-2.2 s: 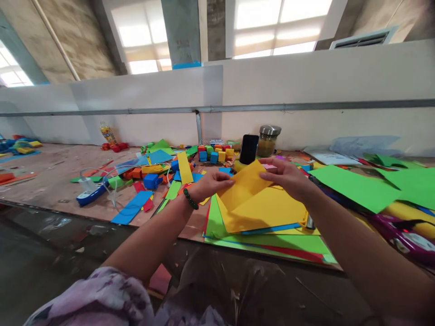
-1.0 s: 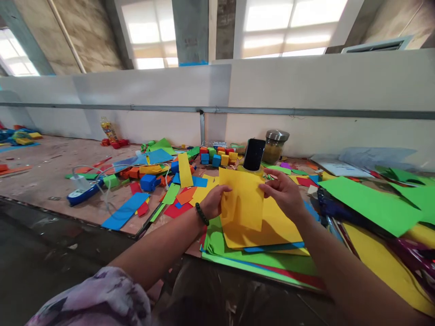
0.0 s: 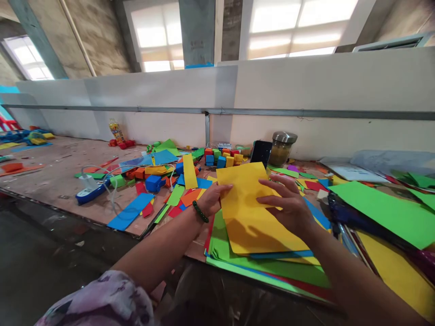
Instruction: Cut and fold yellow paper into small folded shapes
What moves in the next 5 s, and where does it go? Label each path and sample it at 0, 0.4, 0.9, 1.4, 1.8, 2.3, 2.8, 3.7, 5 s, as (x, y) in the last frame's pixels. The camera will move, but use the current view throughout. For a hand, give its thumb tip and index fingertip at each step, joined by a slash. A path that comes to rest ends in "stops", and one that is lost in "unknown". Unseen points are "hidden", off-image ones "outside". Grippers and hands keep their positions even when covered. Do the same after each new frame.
small yellow paper sheet: (245, 191) (249, 193) (255, 194) (261, 189) (257, 190) (256, 188) (255, 188) (255, 191) (257, 191)
left hand: (236, 187)/(239, 181) (236, 196)/(242, 188) (239, 199)/(246, 192) (247, 190)/(248, 190) (249, 193)/(248, 188) (245, 189)/(241, 190) (244, 189)/(241, 183) (238, 181)/(237, 186) (238, 183)/(235, 189)
right hand: (270, 200)/(259, 202) (281, 199)/(262, 198) (272, 200)/(270, 199) (269, 191)/(270, 193) (272, 188)/(276, 181) (270, 186)/(274, 181) (271, 189)/(275, 179) (272, 192)/(275, 185) (276, 191)/(279, 189)

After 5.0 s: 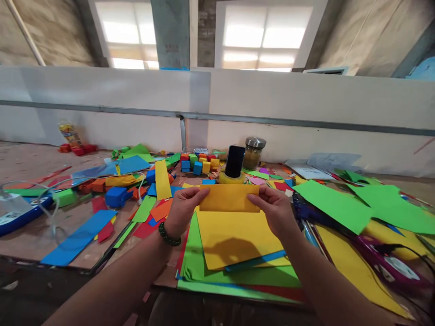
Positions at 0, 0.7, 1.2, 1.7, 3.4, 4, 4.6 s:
small yellow paper sheet: (230, 197) (230, 198) (228, 205) (229, 218) (235, 223) (231, 219) (228, 222)
left hand: (210, 191)/(208, 197) (210, 192)/(208, 197) (213, 203)/(205, 210) (213, 220)/(222, 217) (198, 224)/(217, 235) (213, 234)/(225, 230) (211, 234)/(219, 234)
right hand: (247, 196)/(250, 194) (250, 194)/(251, 197) (239, 203)/(249, 210) (239, 220)/(246, 223) (259, 234)/(249, 239) (241, 236)/(227, 234) (237, 240)/(224, 235)

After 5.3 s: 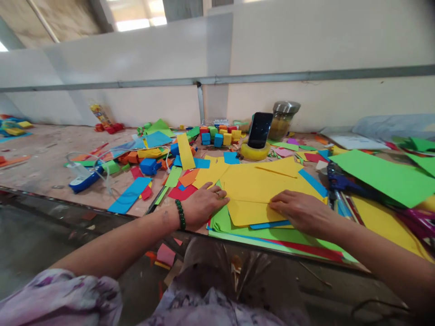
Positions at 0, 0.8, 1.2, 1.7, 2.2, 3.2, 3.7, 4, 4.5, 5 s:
small yellow paper sheet: (249, 191) (255, 191) (251, 184) (256, 169) (255, 181) (253, 182) (254, 192) (256, 195) (251, 197) (252, 198)
left hand: (217, 208)/(226, 204) (227, 202)/(231, 202) (243, 202)/(241, 197) (257, 173)/(259, 177) (255, 171)/(251, 179) (254, 172)/(249, 174) (257, 178)/(255, 177) (258, 179)/(256, 180) (250, 182)/(249, 183) (267, 239)/(253, 199)
right hand: (283, 208)/(269, 209) (291, 206)/(276, 208) (260, 192)/(253, 189) (270, 161)/(267, 170) (259, 171)/(270, 184) (257, 172)/(271, 185) (257, 169)/(260, 179) (258, 169)/(261, 179) (254, 174)/(258, 183) (255, 178)/(257, 183)

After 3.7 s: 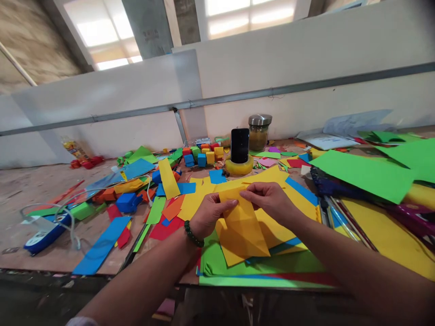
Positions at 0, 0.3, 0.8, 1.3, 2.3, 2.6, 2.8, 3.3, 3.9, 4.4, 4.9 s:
small yellow paper sheet: (241, 217) (244, 221) (242, 220) (243, 220) (241, 218) (241, 219) (242, 219) (242, 218) (242, 217) (240, 205) (241, 193)
left hand: (241, 202)/(241, 198) (242, 203)/(242, 202) (237, 205)/(237, 204) (267, 275)/(245, 221) unknown
right hand: (240, 192)/(246, 201) (241, 192)/(247, 201) (241, 193)/(247, 201) (244, 195)/(247, 201) (243, 198)/(247, 202) (243, 197)/(247, 202) (243, 197)/(247, 202) (243, 197)/(247, 202) (243, 198)/(247, 202) (247, 182)/(252, 191) (254, 173)/(258, 182)

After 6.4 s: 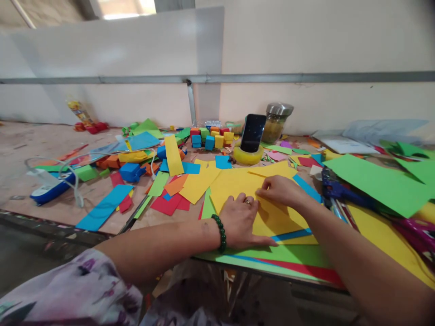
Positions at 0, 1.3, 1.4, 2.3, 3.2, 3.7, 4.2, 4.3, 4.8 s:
small yellow paper sheet: (250, 201) (240, 195) (242, 194) (230, 193) (233, 191) (229, 191) (229, 191) (229, 191) (225, 169)
left hand: (278, 241)/(255, 204) (276, 243)/(256, 208) (276, 242)/(256, 207) (229, 228)/(223, 195) (229, 219)/(230, 194) (211, 199)/(215, 192) (205, 202)/(205, 200) (214, 196)/(211, 193) (228, 167)/(222, 169)
right hand: (255, 194)/(264, 197) (240, 185)/(252, 185) (242, 185)/(255, 185) (235, 185)/(237, 189) (226, 186)/(239, 189) (223, 187)/(240, 190) unknown

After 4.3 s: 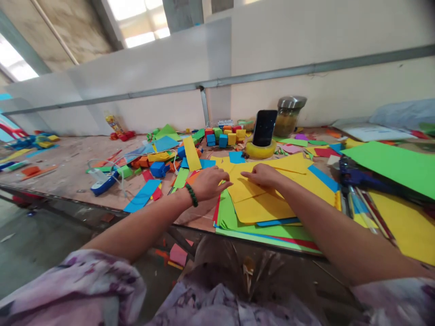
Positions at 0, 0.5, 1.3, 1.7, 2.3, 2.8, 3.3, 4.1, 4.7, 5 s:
small yellow paper sheet: (245, 184) (240, 163) (236, 152) (238, 152) (239, 152) (245, 163) (252, 183) (243, 173) (269, 203) (274, 202)
left hand: (231, 186)/(228, 185) (243, 160)/(238, 163) (231, 150)/(231, 146) (233, 150)/(232, 147) (233, 153)/(231, 151) (234, 160)/(233, 161) (241, 190)/(252, 194) (240, 163)/(243, 169) (239, 190)/(257, 187) (249, 197)/(257, 203)
right hand: (239, 173)/(255, 180) (283, 133)/(276, 146) (251, 159)/(253, 149) (256, 153)/(258, 153) (261, 147)/(260, 154) (262, 154)/(266, 164) (258, 191)/(267, 188) (254, 175)/(255, 179) (290, 205)/(275, 204) (289, 204)/(272, 202)

